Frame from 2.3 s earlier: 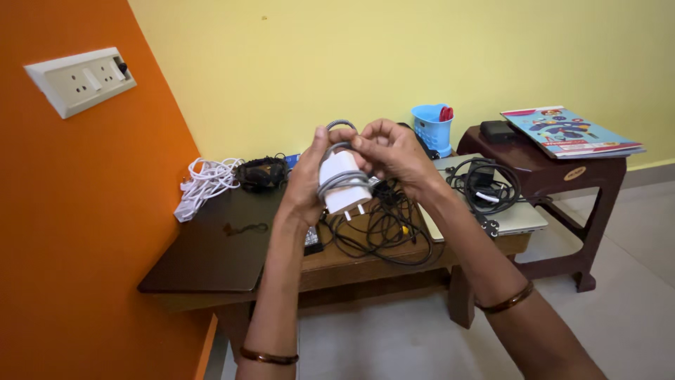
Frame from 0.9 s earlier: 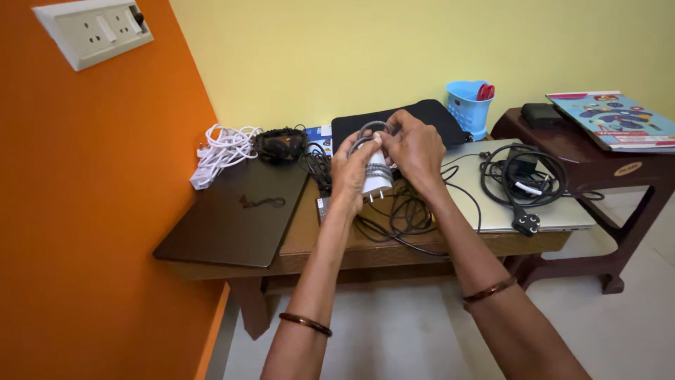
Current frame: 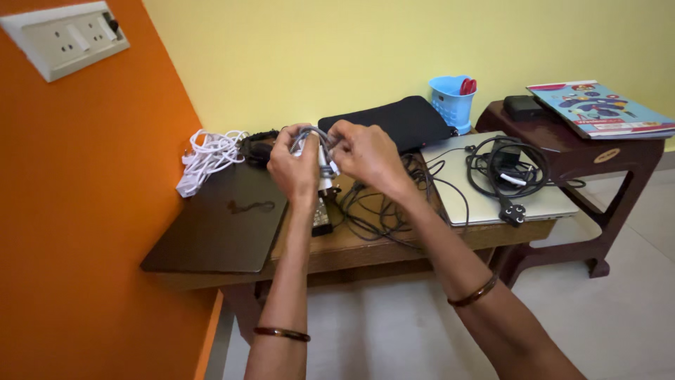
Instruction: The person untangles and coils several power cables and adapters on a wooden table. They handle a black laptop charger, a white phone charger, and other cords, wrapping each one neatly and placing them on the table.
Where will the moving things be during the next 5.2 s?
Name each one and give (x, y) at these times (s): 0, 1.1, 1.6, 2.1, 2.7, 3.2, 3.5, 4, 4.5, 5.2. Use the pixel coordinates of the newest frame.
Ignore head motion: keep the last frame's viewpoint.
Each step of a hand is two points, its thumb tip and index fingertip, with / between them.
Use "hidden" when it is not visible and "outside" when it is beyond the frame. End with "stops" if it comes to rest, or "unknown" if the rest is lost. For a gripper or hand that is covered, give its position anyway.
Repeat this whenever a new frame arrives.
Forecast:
white phone charger with grey cable: (321, 164) (316, 180) (305, 189) (314, 178) (313, 171) (286, 213) (291, 207) (306, 206) (308, 219) (311, 222)
black power adapter brick with bundled cord: (321, 216) (321, 216) (321, 216) (321, 216) (321, 216) hidden hidden hidden (316, 203) (326, 208)
left hand: (311, 133)/(304, 126) (330, 144)/(333, 141) (320, 153)/(330, 163) (314, 145)/(308, 135) (302, 139)/(299, 143) (290, 193)/(283, 199) (299, 197)/(282, 195) (312, 199)/(303, 203) (310, 203)/(294, 205) (317, 203)/(307, 192)
right hand: (340, 154)/(334, 144) (336, 147)/(329, 138) (332, 137)/(325, 131) (332, 143)/(325, 134) (302, 181)/(311, 150) (279, 212)/(288, 198) (288, 215)/(304, 190) (306, 214)/(312, 195) (314, 221)/(310, 201) (330, 230)/(328, 201)

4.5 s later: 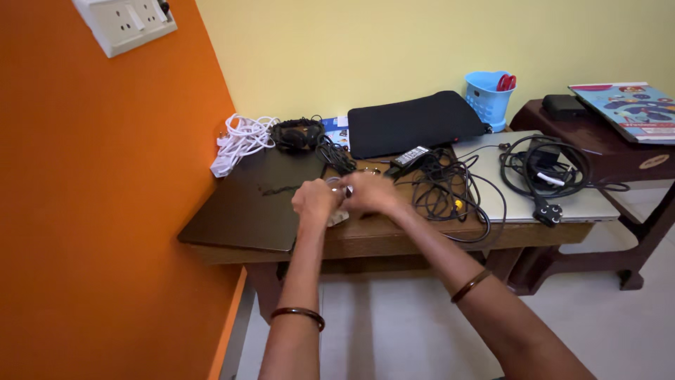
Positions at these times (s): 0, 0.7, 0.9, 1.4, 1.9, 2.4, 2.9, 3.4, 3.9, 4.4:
white phone charger with grey cable: (336, 207) (340, 210) (339, 203) (336, 186) (340, 196) (341, 192) (344, 193) (334, 199) (323, 204) (323, 204)
black laptop charger with tangled cord and yellow tie: (438, 190) (438, 190) (438, 190) (438, 190) (438, 190) (438, 190) (438, 190) (420, 185) (417, 190) (409, 191)
black power adapter brick with bundled cord: (349, 191) (357, 197) (358, 191) (354, 184) (379, 159) (346, 163) stops
left hand: (341, 191)/(324, 192) (348, 192)/(338, 180) (353, 201)/(346, 178) (347, 201)/(341, 189) (347, 203)/(342, 196) (348, 206)/(341, 194) (351, 204)/(344, 196) (348, 200)/(341, 193) (388, 183)/(365, 175) (378, 172)/(375, 181)
right hand: (344, 208)/(342, 189) (359, 219)/(358, 191) (359, 209)/(361, 187) (356, 201)/(360, 174) (391, 148)/(388, 155) (342, 166)/(348, 158) (348, 180)/(353, 159) (431, 158)/(426, 146) (433, 158)/(461, 178) (410, 171)/(424, 156)

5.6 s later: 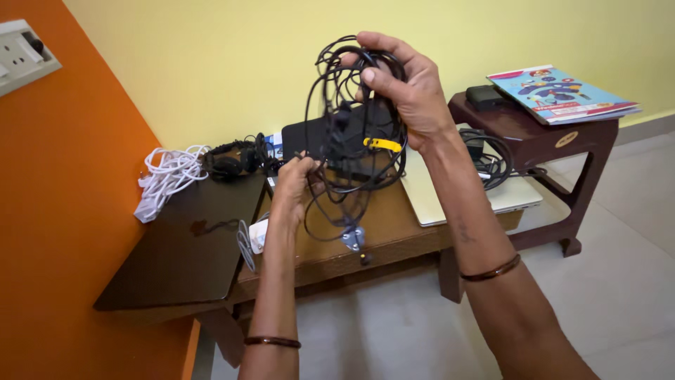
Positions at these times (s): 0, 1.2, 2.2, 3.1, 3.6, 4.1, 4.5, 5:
black laptop charger with tangled cord and yellow tie: (353, 142) (354, 159) (355, 186) (348, 191) (353, 193) (357, 185) (348, 196) (341, 199)
left hand: (314, 160)/(317, 160) (316, 195)/(292, 188) (290, 164)/(291, 156) (278, 172)/(276, 165) (327, 161)/(321, 151) (330, 160)/(329, 149) (296, 127)/(322, 126) (269, 162)/(275, 146)
right hand: (366, 72)/(361, 37) (389, 108)/(390, 86) (397, 135)/(393, 113) (354, 181)/(360, 181) (355, 122)/(348, 134) (375, 72)/(361, 79) (350, 119)/(344, 118) (396, 67)/(384, 71)

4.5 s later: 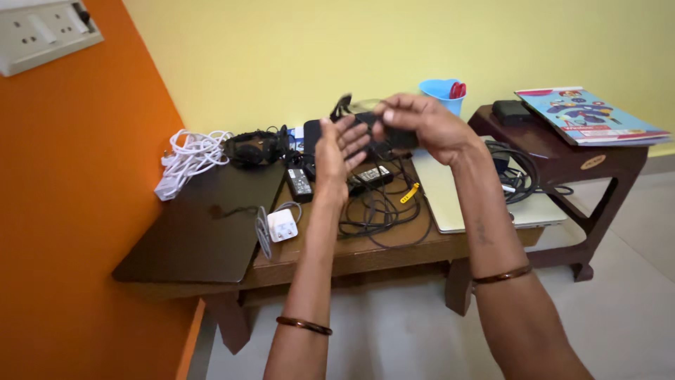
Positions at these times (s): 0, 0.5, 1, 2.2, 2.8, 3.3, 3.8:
black laptop charger with tangled cord and yellow tie: (374, 192) (367, 194) (365, 196) (367, 194) (378, 167) (384, 182) (383, 195)
left hand: (329, 119)/(353, 120) (298, 151)/(305, 136) (279, 141)/(288, 129) (253, 93)/(263, 77) (320, 129)/(327, 117) (319, 135)/(330, 125) (315, 125)/(325, 116)
right hand: (385, 115)/(379, 114) (440, 67)/(426, 70) outside (403, 176)/(405, 172) (475, 73)/(453, 87) (485, 49)/(464, 72) (455, 67)/(440, 82)

